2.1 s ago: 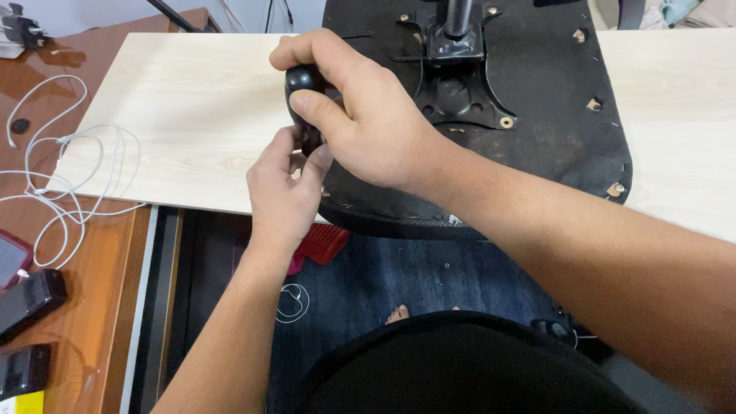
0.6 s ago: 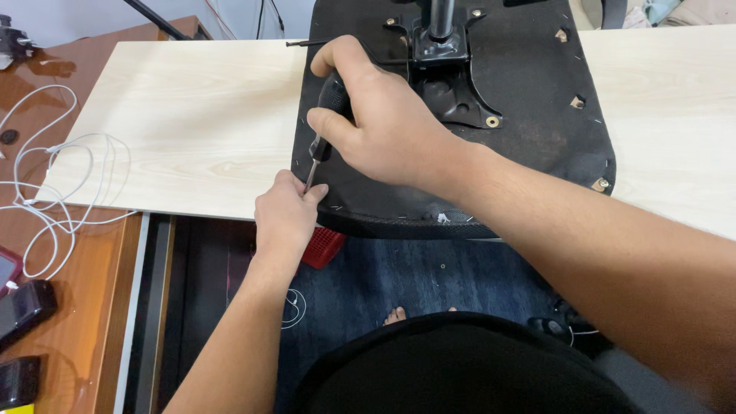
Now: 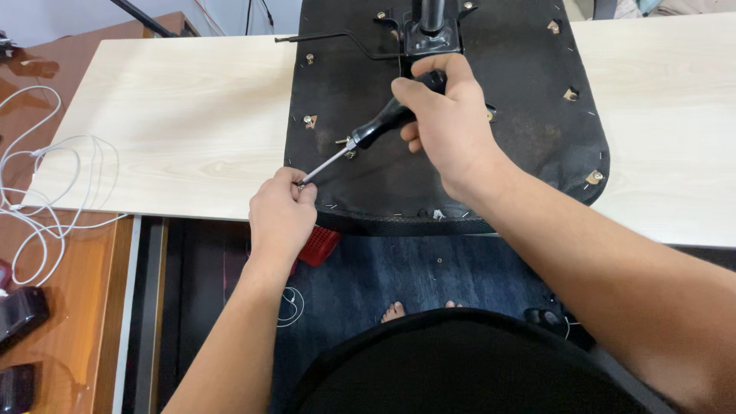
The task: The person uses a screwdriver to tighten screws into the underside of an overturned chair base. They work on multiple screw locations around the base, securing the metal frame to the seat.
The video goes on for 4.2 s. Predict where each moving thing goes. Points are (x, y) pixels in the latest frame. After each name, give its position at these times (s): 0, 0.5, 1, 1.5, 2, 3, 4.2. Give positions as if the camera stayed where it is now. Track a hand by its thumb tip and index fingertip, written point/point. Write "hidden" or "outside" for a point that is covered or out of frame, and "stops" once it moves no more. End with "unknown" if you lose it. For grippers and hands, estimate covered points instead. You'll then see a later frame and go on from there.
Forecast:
black-handled screwdriver: (375, 130) (385, 135) (384, 119) (360, 123) (348, 133) (318, 108) (284, 119)
left hand: (313, 185)/(305, 185) (314, 170)/(296, 205) (316, 186)/(309, 181) (317, 189)/(312, 175) (321, 185)/(308, 190) (319, 187)/(315, 180) (311, 189)/(316, 180)
right hand: (398, 82)/(412, 71) (415, 91)/(427, 84) (405, 76)/(421, 56) (366, 93)/(382, 63) (349, 103)/(361, 64) (306, 116)/(314, 62) (252, 78)/(238, 43)

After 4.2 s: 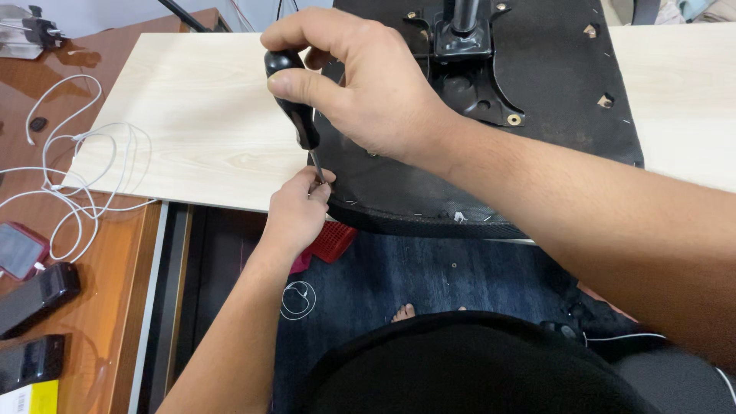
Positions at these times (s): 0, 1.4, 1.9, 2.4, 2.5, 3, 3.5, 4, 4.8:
black-handled screwdriver: (302, 120) (302, 127) (303, 124) (306, 120) (307, 118) (316, 111) (329, 106) (341, 102) (317, 116)
right hand: (272, 78)/(259, 43) (278, 94)/(264, 55) (289, 84)/(273, 51) (306, 79)/(269, 39) (292, 74)/(270, 30) (300, 64)/(291, 36) (330, 39)/(310, 7) (339, 49)/(330, 31) (311, 72)/(293, 40)

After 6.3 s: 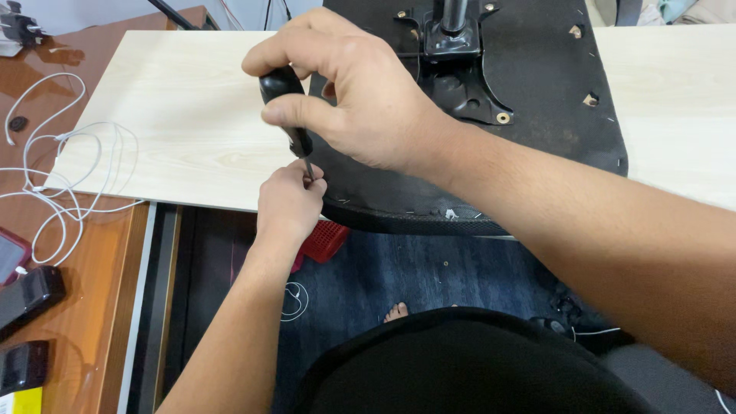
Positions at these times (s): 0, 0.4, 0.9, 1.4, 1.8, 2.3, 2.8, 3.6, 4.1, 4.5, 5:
black-handled screwdriver: (296, 133) (297, 130) (303, 130) (312, 123) (329, 128) (406, 114) (431, 133) (434, 148) (433, 150) (428, 150) (420, 147)
silver screw: hidden (312, 184) (312, 184) (315, 179) (317, 175) (319, 169) (320, 167) (312, 174) stops
left hand: (319, 181)/(317, 176) (320, 188)/(319, 179) (325, 183)/(317, 183) (325, 180)/(320, 180) (327, 176)/(316, 183) (336, 169)/(317, 169) (329, 166)/(315, 184) (331, 161)/(307, 182) (322, 174)/(314, 167) (332, 167)/(316, 188) (317, 160)/(299, 158)
right hand: (279, 112)/(262, 74) (275, 104)/(257, 75) (302, 106)/(276, 81) (317, 100)/(285, 66) (327, 107)/(307, 64) (439, 64)/(450, 41) (473, 91)/(481, 80) (480, 110)/(482, 111) (481, 109)/(477, 114) (475, 106)/(472, 113) (470, 106)/(471, 117)

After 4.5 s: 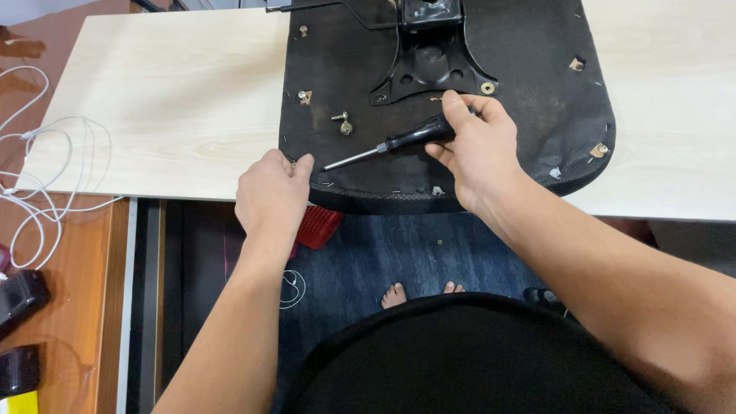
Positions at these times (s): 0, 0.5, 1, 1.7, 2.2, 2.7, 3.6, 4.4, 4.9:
black-handled screwdriver: (406, 139) (398, 137) (362, 134) (432, 179) (455, 172) (672, 392) hidden (547, 228) (532, 148)
silver screw: (286, 170) (284, 170) hidden hidden hidden (385, 141) stops
left hand: (309, 161)/(292, 184) (292, 154)/(272, 153) (301, 153)/(289, 178) (305, 146)/(284, 169) (335, 135)/(317, 125) (357, 170)/(358, 185) (572, 324)/(564, 304) (473, 203)/(486, 175) (499, 168)/(482, 187)
right hand: (452, 93)/(449, 100) (447, 93)/(448, 104) (404, 112)/(407, 123) (439, 204)/(423, 171) (456, 208)/(438, 200) outside outside (541, 271)/(500, 225) (581, 136)/(570, 98)

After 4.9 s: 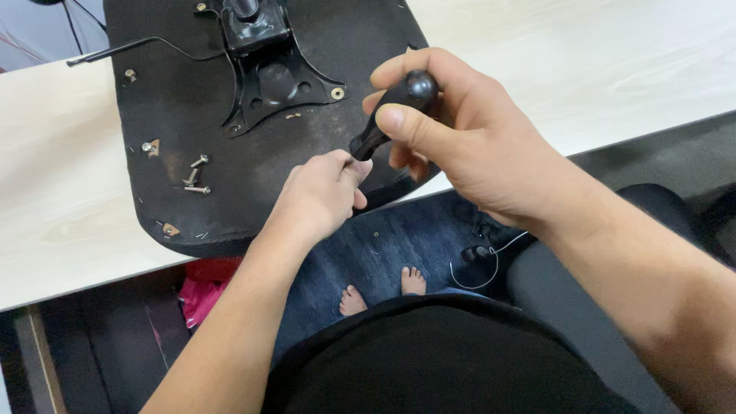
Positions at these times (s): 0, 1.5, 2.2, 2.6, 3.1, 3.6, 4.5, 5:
black-handled screwdriver: (375, 136) (522, 39) (507, 63) (510, 60) (493, 79) (491, 83) (476, 92) (456, 102)
black chair seat with metal frame: (278, 92) (288, 80) (287, 72) (276, 78) stops
left hand: (364, 160)/(361, 181) (366, 198)/(337, 143) (328, 185)/(308, 140) (392, 152)/(390, 115) (425, 138)/(425, 126) (424, 139)/(425, 130) (419, 146)/(413, 139) (419, 145)/(416, 141)
right hand: (385, 117)/(375, 87) outside outside/(561, 17) (529, 3)/(531, 37) (497, 47)/(509, 33) (490, 51)/(496, 35) (462, 52)/(471, 2) (462, 88)/(463, 61)

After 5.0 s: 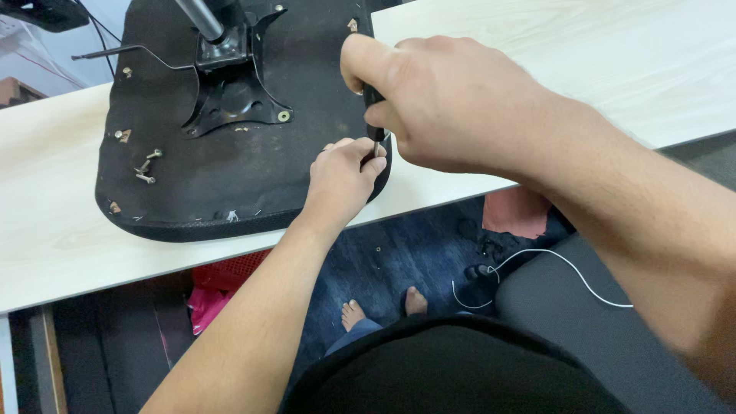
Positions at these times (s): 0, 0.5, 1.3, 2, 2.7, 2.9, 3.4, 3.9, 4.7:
black-handled screwdriver: (374, 124) (366, 130) (370, 121) (351, 111) (360, 118) (368, 128) hidden hidden (346, 123)
right hand: (378, 111)/(376, 87) (359, 111)/(384, 98) (364, 93)/(386, 85) (344, 125)/(352, 106) (355, 125)/(353, 107) (356, 104)/(387, 83) (331, 127)/(345, 114) (320, 132)/(313, 104) (327, 139)/(306, 101)

